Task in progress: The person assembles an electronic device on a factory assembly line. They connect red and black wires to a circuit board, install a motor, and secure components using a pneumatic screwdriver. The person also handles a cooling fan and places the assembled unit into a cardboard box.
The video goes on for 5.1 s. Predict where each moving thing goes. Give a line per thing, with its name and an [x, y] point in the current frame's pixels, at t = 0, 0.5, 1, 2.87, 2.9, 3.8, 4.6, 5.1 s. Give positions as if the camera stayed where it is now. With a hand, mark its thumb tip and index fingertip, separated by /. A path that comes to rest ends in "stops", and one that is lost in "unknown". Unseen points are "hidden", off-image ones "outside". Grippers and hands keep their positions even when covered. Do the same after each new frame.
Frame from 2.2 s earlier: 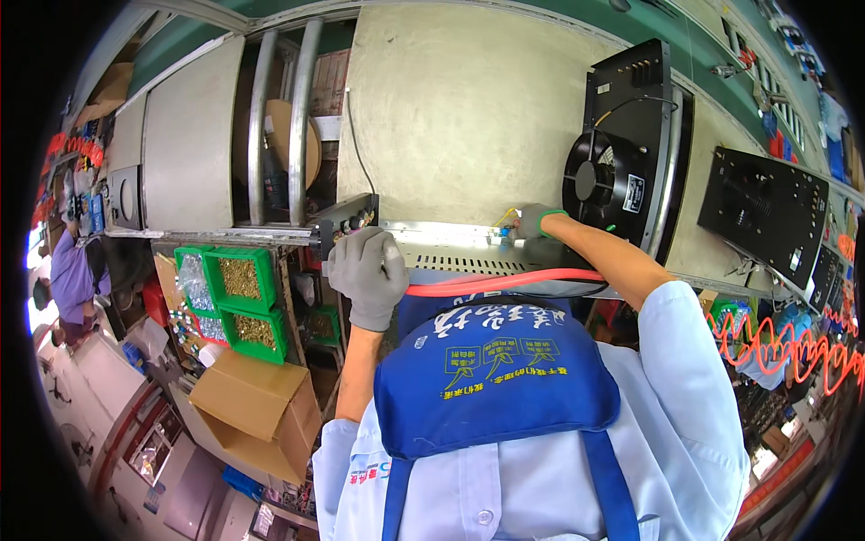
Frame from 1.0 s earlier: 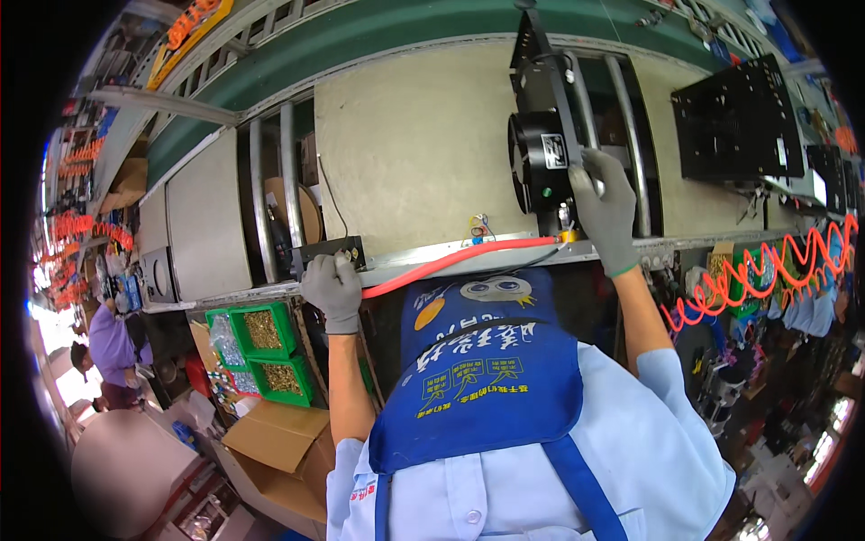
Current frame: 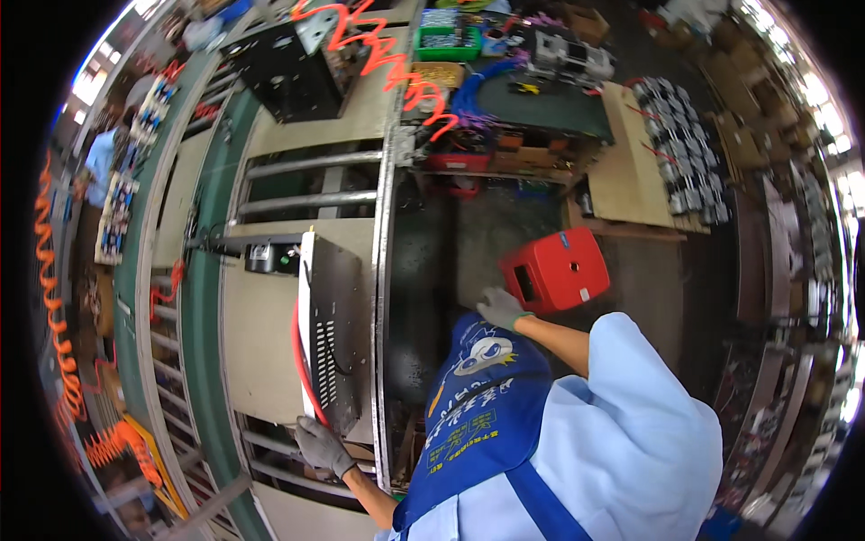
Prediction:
metal chassis with cooling fan: [328, 325] [253, 341] stops
silver compressor motor with red hose: [700, 200] [700, 200] [700, 200] [700, 200] [700, 200] [700, 200] [639, 184] [629, 190]
left hand: [300, 418]/[304, 425] [363, 311]/[357, 303] [506, 246]/[499, 240] [605, 58]/[599, 52] [605, 57]/[599, 52] [608, 57]/[595, 52] [607, 57]/[600, 54] [610, 62]/[606, 55]
right hand: [482, 304]/[486, 295] [557, 354]/[560, 357] [572, 319]/[570, 324] [661, 176]/[665, 184] [664, 175]/[669, 183] [699, 192]/[697, 199] [623, 187]/[623, 196] [622, 195]/[623, 199]

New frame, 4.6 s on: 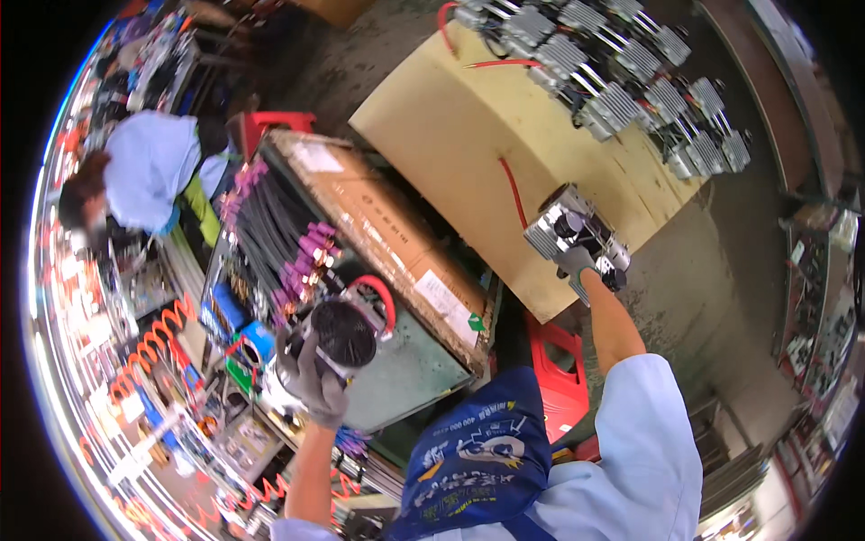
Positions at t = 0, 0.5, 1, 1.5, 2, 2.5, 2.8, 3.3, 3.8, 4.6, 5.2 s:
silver compressor motor with red hose: [578, 237] [560, 313] [477, 444] [435, 427] [400, 401] [405, 383] [386, 375] stops
silver compressor motor with rubber feet: [324, 349] [307, 369] [308, 359] stops
pneumatic screwdriver: [347, 454] [347, 454] [347, 454] [347, 454] [347, 454] [347, 454] [347, 454] [347, 454] [336, 449] [466, 427] [505, 373]
left hand: [323, 371]/[310, 335] [336, 365]/[314, 335] [384, 444]/[371, 430] [399, 407]/[424, 398] [388, 418]/[405, 410] [390, 421]/[408, 415] [403, 431]/[411, 420] [423, 443]/[426, 437] [331, 450]/[326, 446] [460, 452]/[459, 447] [404, 372]/[395, 366]
right hand: [557, 258]/[564, 266] [556, 302]/[559, 310] [502, 424]/[498, 434] [427, 419]/[419, 433] [355, 364]/[352, 365] [376, 434]/[358, 427] [403, 380]/[398, 365] [441, 340]/[427, 327] [477, 426]/[484, 411] [462, 427]/[465, 436] [496, 389]/[496, 394]

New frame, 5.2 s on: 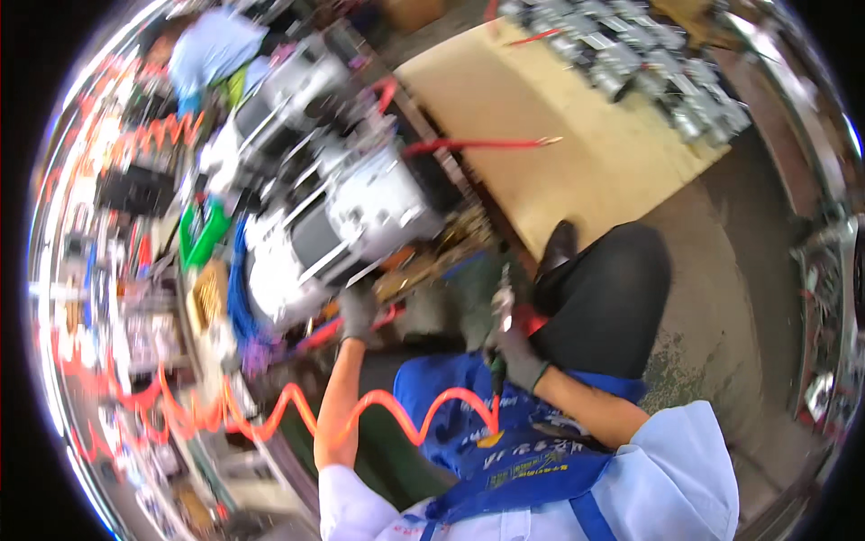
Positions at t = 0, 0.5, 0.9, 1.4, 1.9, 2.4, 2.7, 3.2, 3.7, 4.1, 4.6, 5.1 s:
pneumatic screwdriver: [500, 331] [479, 324] [479, 326] [472, 328] [475, 331] [487, 338] [490, 335] [482, 339] [486, 340] [469, 344] [483, 356] [519, 345]
black rubber feet: hidden hidden hidden hidden hidden hidden hidden [372, 289] [368, 292] [398, 311] [440, 311] [465, 319]
left hand: [371, 281]/[362, 272] [422, 235]/[415, 228] [420, 235]/[414, 229] [415, 236]/[409, 230] [398, 246]/[392, 241] [373, 248]/[369, 234] [355, 250]/[363, 241] [359, 278]/[366, 268] [351, 277]/[365, 267] [374, 291]/[396, 287] [413, 290]/[441, 292] [455, 302]/[482, 293]
right hand: [486, 332]/[486, 339] [478, 337]/[480, 345] [479, 335]/[479, 345] [470, 346]/[472, 343] [473, 348]/[476, 358] [476, 361]/[478, 368] [482, 361]/[484, 364] [484, 381]/[480, 370] [488, 382]/[483, 367] [482, 388]/[479, 365] [498, 403]/[489, 364] [519, 398]/[516, 374]

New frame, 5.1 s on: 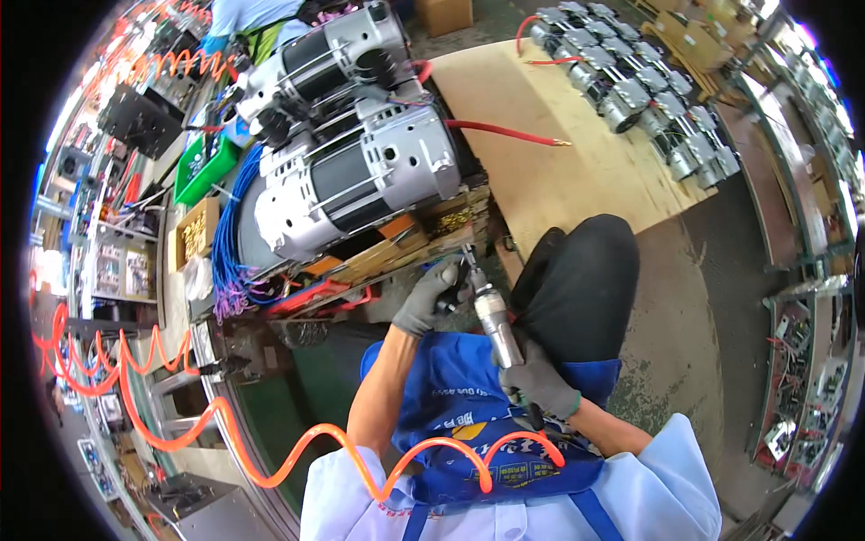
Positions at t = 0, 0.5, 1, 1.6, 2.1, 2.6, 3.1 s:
pneumatic screwdriver: [499, 331] [497, 333] [494, 328] [494, 310] [497, 302] [495, 297] [501, 305]
black rubber feet: [454, 291] [460, 271] [454, 268] [459, 255] [460, 255] [450, 263] [438, 260]
left hand: [448, 270]/[474, 269] [439, 234]/[468, 237] [437, 231]/[465, 228] [441, 209]/[469, 208] [443, 209]/[470, 208] [445, 234]/[463, 230] [429, 224]/[446, 216]
right hand: [500, 378]/[498, 353] [502, 383]/[495, 343] [501, 376]/[496, 347] [497, 356]/[494, 328] [499, 333]/[495, 327] [496, 324]/[496, 321] [499, 338]/[498, 323]

